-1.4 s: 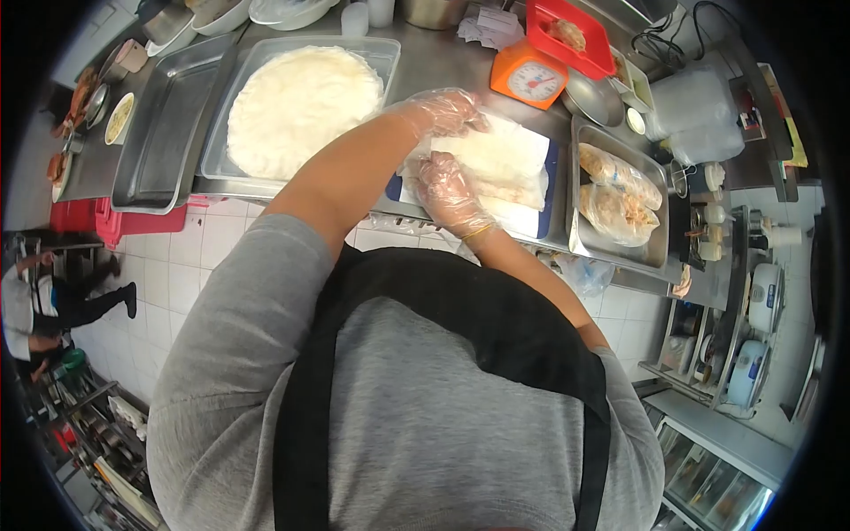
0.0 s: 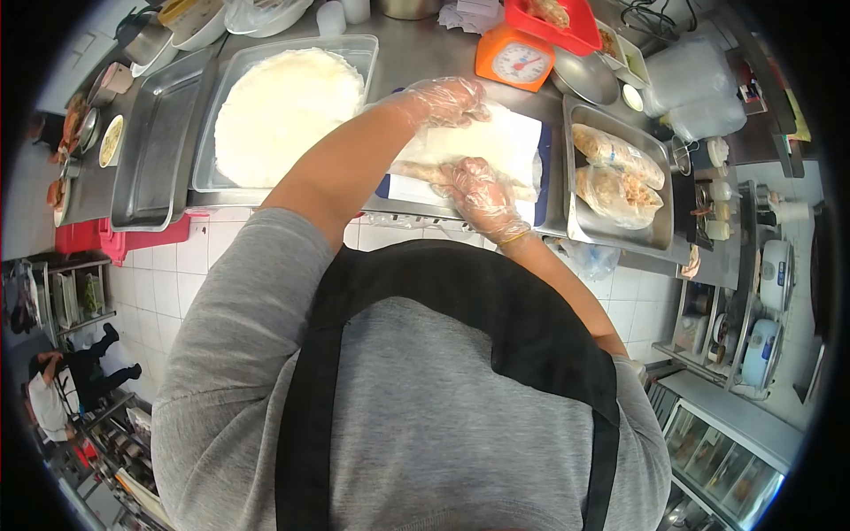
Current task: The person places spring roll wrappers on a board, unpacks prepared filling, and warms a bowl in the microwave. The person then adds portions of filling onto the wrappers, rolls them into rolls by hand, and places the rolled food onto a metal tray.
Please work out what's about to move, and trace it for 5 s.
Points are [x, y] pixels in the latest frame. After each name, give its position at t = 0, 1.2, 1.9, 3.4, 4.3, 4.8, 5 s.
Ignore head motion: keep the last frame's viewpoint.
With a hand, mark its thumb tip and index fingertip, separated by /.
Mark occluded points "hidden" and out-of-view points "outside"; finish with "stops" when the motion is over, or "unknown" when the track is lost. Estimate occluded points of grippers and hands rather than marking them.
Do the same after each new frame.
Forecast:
left hand: [462, 124]/[488, 118] [462, 124]/[488, 116] [462, 121]/[487, 115] [462, 123]/[488, 116] [460, 119]/[488, 111] [458, 200]/[460, 180] [465, 194]/[459, 179]
right hand: [448, 188]/[444, 171] [452, 187]/[458, 180] [420, 185]/[424, 172] [514, 207]/[519, 171] [445, 189]/[452, 175] [474, 201]/[483, 181] [473, 191]/[480, 184]

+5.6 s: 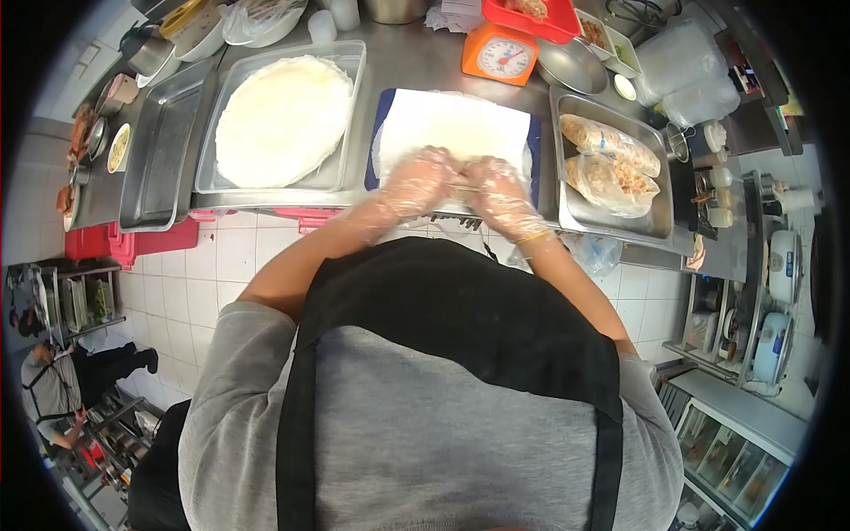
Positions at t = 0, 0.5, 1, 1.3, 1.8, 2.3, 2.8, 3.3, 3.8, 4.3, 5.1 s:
spring roll (white wrapper with filling): [458, 175] [451, 167] [451, 159] [454, 154] [457, 146] [455, 134] [461, 128] [458, 145] [453, 151] [455, 139] [457, 139]
left hand: [451, 180]/[447, 172] [414, 166]/[411, 165] [444, 170]/[447, 162] [447, 163]/[449, 155] [453, 157]/[453, 151] [461, 141]/[456, 137] [456, 129]/[456, 125] [432, 143]/[435, 139] [449, 152]/[456, 151] [453, 142]/[454, 138] [468, 190]/[461, 140]
right hand: [467, 186]/[468, 174] [489, 181]/[482, 170] [469, 177]/[454, 162] [468, 170]/[456, 158] [473, 157]/[462, 146] [472, 148]/[470, 139] [478, 143]/[469, 129] [485, 151]/[475, 139] [477, 166]/[464, 151] [477, 155]/[467, 141] [573, 32]/[580, 40]

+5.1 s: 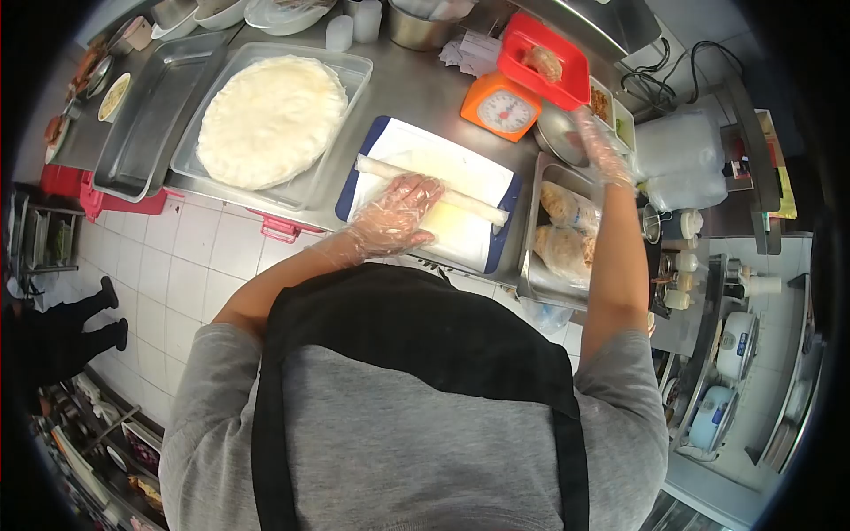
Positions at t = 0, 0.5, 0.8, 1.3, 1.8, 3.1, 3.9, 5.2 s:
orange kitchen scale: [502, 108] [502, 108] [502, 108] [502, 108] [502, 108] [464, 99] stops
red plastic tray with filling: [543, 62] [543, 62] [543, 62] [543, 62] [543, 62] [508, 53] stops
round steel bowl: [560, 135] [560, 135] [560, 135] [560, 135] [560, 135] [535, 125] [546, 123] [546, 123]
right hand: [581, 106]/[586, 112] [590, 145]/[579, 123] [430, 210]/[438, 168] [451, 196]/[449, 155] [456, 199]/[468, 163] [540, 98]/[542, 110] [436, 127]/[428, 147] [487, 150]/[483, 178]

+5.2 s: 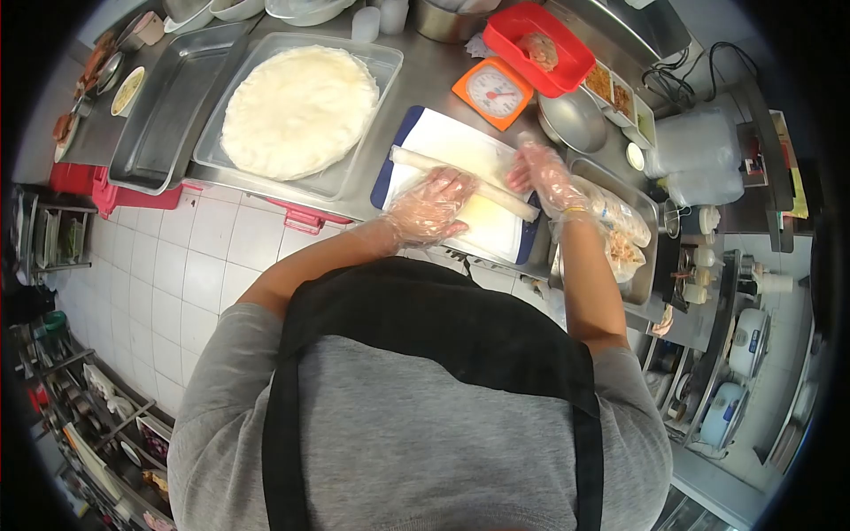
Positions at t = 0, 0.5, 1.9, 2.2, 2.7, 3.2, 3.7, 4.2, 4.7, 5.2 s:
spring roll (white wrapper with filling): [466, 181] [467, 180] [471, 180] [467, 186] [464, 190] [457, 188] [458, 193] [459, 186] [471, 176] [478, 155]
left hand: [465, 228]/[474, 182] [464, 227]/[476, 183] [464, 230]/[478, 184] [440, 186]/[450, 171] [434, 197]/[449, 184] [434, 185]/[444, 174] [428, 193]/[437, 181] [442, 181]/[438, 173] [451, 166]/[457, 160] [455, 109]/[454, 96]
right hand: [521, 144]/[516, 171] [511, 136]/[498, 155] [499, 144]/[495, 164] [484, 201]/[486, 187] [467, 131]/[463, 133] [472, 166]/[477, 151] [454, 137]/[448, 138] [483, 201]/[480, 191] [488, 187]/[483, 173] [517, 179]/[523, 165]

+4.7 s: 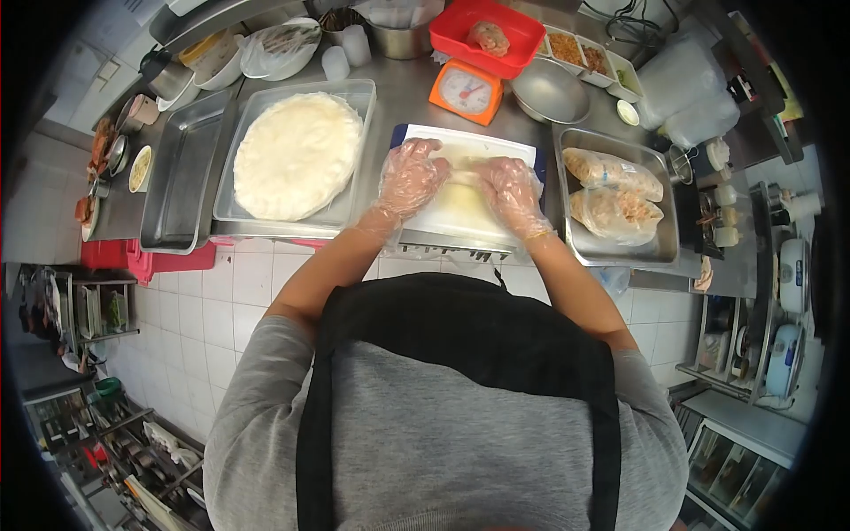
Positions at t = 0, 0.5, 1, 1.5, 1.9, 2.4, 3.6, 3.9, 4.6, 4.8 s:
spring roll (white wrapper with filling): [462, 175] [468, 154] [463, 119] [463, 115] [473, 140] [457, 140] [466, 150] [470, 145] [480, 157] [476, 156]
left hand: [441, 171]/[444, 164] [435, 117]/[431, 106] [505, 126]/[496, 131] [494, 127]/[487, 119] [516, 172]/[516, 138] [511, 169]/[508, 138] [515, 202]/[506, 162] [526, 184]/[516, 139] [521, 197]/[519, 152] [518, 190]/[506, 158]
right hand: [482, 181]/[473, 169] [509, 166]/[512, 152] [510, 152]/[505, 131] [484, 155]/[481, 105] [490, 155]/[480, 150] [473, 142]/[466, 128] [494, 167]/[472, 135] [491, 158]/[474, 128] [486, 160]/[478, 134] [487, 154]/[475, 137]

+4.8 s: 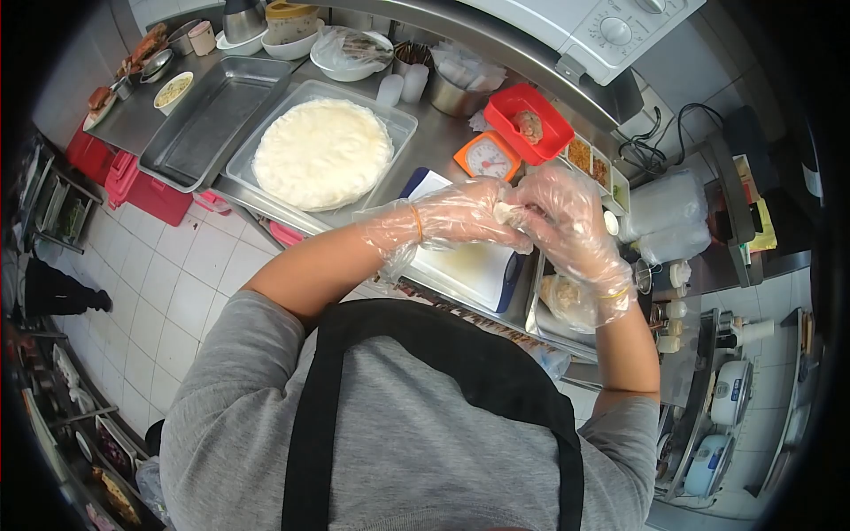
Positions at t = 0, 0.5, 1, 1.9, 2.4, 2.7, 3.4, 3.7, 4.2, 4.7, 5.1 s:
spring roll (white wrapper with filling): [505, 212] [510, 215] [508, 225] [504, 151] [501, 170] [500, 175] [503, 182] [510, 195] [515, 179] [494, 201] [493, 204]
left hand: [526, 248]/[519, 224] [523, 254]/[515, 227] [512, 269]/[508, 249] [534, 177]/[525, 138] [527, 192]/[524, 194] [525, 185]/[513, 192] [528, 206]/[518, 197] [521, 233]/[516, 230] [549, 214]/[525, 201] [487, 224]/[480, 167] [509, 231]/[504, 215]
right hand: [516, 213]/[516, 197] [515, 220]/[519, 206] [516, 236]/[517, 222] [470, 221]/[504, 166] [523, 221]/[532, 170] [472, 252]/[502, 189] [482, 213]/[502, 179] [532, 205]/[513, 188] [580, 220]/[560, 204] [462, 203]/[468, 203] [511, 231]/[511, 206]

